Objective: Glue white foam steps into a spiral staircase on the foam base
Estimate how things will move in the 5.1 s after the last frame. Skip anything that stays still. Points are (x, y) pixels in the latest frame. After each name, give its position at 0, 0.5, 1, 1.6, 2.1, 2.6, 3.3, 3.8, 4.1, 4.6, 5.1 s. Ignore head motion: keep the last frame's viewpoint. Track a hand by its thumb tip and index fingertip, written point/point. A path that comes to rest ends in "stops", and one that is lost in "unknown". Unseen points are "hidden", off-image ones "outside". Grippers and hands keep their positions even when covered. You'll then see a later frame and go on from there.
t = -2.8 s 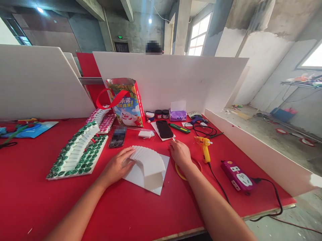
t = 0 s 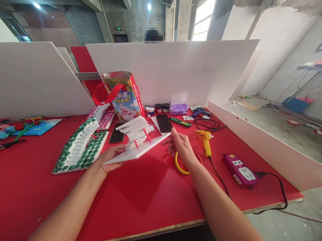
white foam staircase on base: (138, 145) (140, 148) (142, 150) (144, 165) (144, 165) (144, 163) (143, 164) (144, 164) (147, 159) (140, 162) (127, 160)
right hand: (171, 125)/(167, 137) (165, 130)/(165, 140) (165, 134)/(163, 137) (163, 140)/(159, 138) (165, 143)/(161, 139) (162, 133)/(158, 141) (157, 139)/(155, 141) (156, 138)/(156, 143) (159, 136)/(158, 138) (152, 145)/(146, 135) (168, 128)/(163, 134)

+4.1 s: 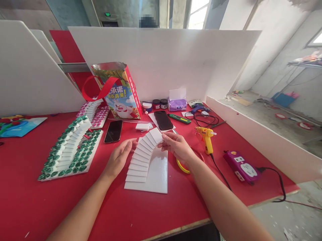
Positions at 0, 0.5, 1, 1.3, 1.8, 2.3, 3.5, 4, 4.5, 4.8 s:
white foam staircase on base: (148, 161) (141, 163) (126, 163) (126, 171) (139, 173) (136, 161) (146, 155) stops
left hand: (131, 140)/(137, 140) (145, 155)/(132, 133) (127, 149)/(122, 129) (126, 157)/(128, 139) (139, 164)/(140, 136) (139, 150)/(128, 132) (131, 146)/(131, 138) (35, 181)/(35, 166) (46, 179)/(54, 153) (45, 179)/(52, 151)
right hand: (161, 135)/(158, 137) (154, 147)/(147, 135) (170, 126)/(164, 133) (163, 130)/(152, 143) (156, 139)/(154, 148) (165, 131)/(161, 138) (161, 140)/(158, 139) stops

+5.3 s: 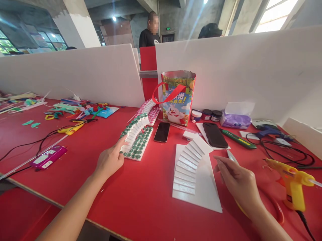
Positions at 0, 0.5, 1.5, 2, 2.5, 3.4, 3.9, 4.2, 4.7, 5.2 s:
left hand: (118, 153)/(127, 135) (120, 149)/(128, 133) (127, 143)/(133, 126) (130, 140)/(136, 125) (133, 138)/(138, 122) (143, 136)/(148, 120) (185, 146)/(184, 144) (187, 151)/(186, 147) (189, 151)/(188, 147) (189, 150)/(189, 150)
right hand: (219, 163)/(213, 160) (220, 163)/(214, 161) (221, 163)/(215, 161) (222, 163)/(216, 161) (223, 163)/(216, 160) (225, 163)/(217, 160) (214, 180)/(202, 174) (204, 203)/(190, 192) (199, 200)/(189, 192) (201, 195)/(191, 188)

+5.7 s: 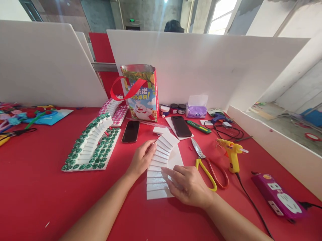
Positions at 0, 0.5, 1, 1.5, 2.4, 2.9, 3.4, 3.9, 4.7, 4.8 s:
small white foam step: (160, 130) (160, 130) (160, 130) (160, 130) (160, 130) (160, 130) (160, 130) (163, 129) (143, 131) (137, 132)
left hand: (157, 143)/(159, 144) (156, 143)/(158, 142) (156, 143)/(157, 141) (156, 143)/(157, 141) (158, 144)/(158, 141) (154, 145)/(154, 142) (157, 134)/(159, 125) (158, 131)/(163, 125) (141, 133)/(145, 128) (135, 133)/(141, 126)
right hand: (169, 180)/(162, 171) (170, 176)/(163, 163) (170, 173)/(165, 159) (171, 170)/(167, 154) (172, 165)/(172, 145) (180, 165)/(184, 166) (172, 212)/(181, 189) (173, 208)/(181, 188) (235, 163)/(240, 165) (227, 158)/(236, 166)

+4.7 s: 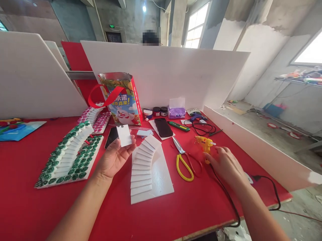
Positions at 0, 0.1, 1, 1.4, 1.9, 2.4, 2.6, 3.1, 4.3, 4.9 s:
small white foam step: (124, 135) (118, 137) (128, 141) (136, 146) (137, 146) (137, 147) (138, 147) (137, 147) (136, 146) (135, 145)
yellow hot glue gun: (206, 144) (207, 145) (168, 126) (163, 138) (163, 139) (163, 139) (163, 139) (163, 140) (160, 142) (159, 144)
left hand: (122, 137)/(126, 132) (116, 137)/(122, 130) (124, 141)/(130, 137) (131, 145)/(139, 144) (132, 146)/(141, 145) (132, 148)/(141, 146) (133, 148)/(140, 146) (133, 149)/(140, 145) (132, 147)/(139, 144) (131, 146)/(136, 143)
right hand: (207, 153)/(212, 154) (202, 150)/(209, 156) (161, 130)/(159, 137) (157, 142)/(156, 153) (157, 142)/(157, 155) (157, 143)/(158, 157) (156, 143)/(157, 157) (156, 143)/(158, 157) (153, 147)/(158, 164) (152, 149)/(158, 166)

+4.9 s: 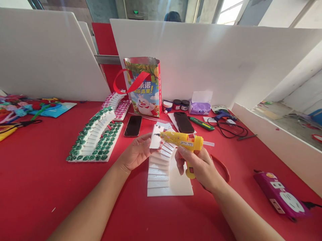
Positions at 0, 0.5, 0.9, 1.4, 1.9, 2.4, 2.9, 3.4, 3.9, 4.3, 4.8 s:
small white foam step: (156, 137) (155, 135) (153, 133) (150, 131) (154, 136) (157, 139) (157, 140) (157, 140) (156, 139) (155, 138) (154, 136)
yellow hot glue gun: (186, 141) (183, 144) (181, 145) (179, 147) (193, 139) (191, 139) (192, 139) (191, 139) (189, 140) (187, 142) (184, 143)
left hand: (153, 138)/(158, 135) (151, 137)/(157, 133) (150, 137)/(156, 130) (148, 134)/(153, 129) (150, 139)/(156, 134) (152, 143)/(157, 136) (152, 143)/(159, 138) (153, 143)/(159, 138) (153, 142)/(157, 136) (151, 141)/(155, 135) (150, 139)/(154, 134)
right hand: (177, 146)/(182, 166) (174, 149)/(180, 169) (173, 151)/(179, 170) (171, 153)/(180, 173) (188, 144)/(179, 152) (184, 144)/(184, 161) (184, 144)/(187, 165) (183, 144)/(186, 166) (180, 145)/(186, 167) (179, 147)/(185, 168) (176, 149)/(185, 169)

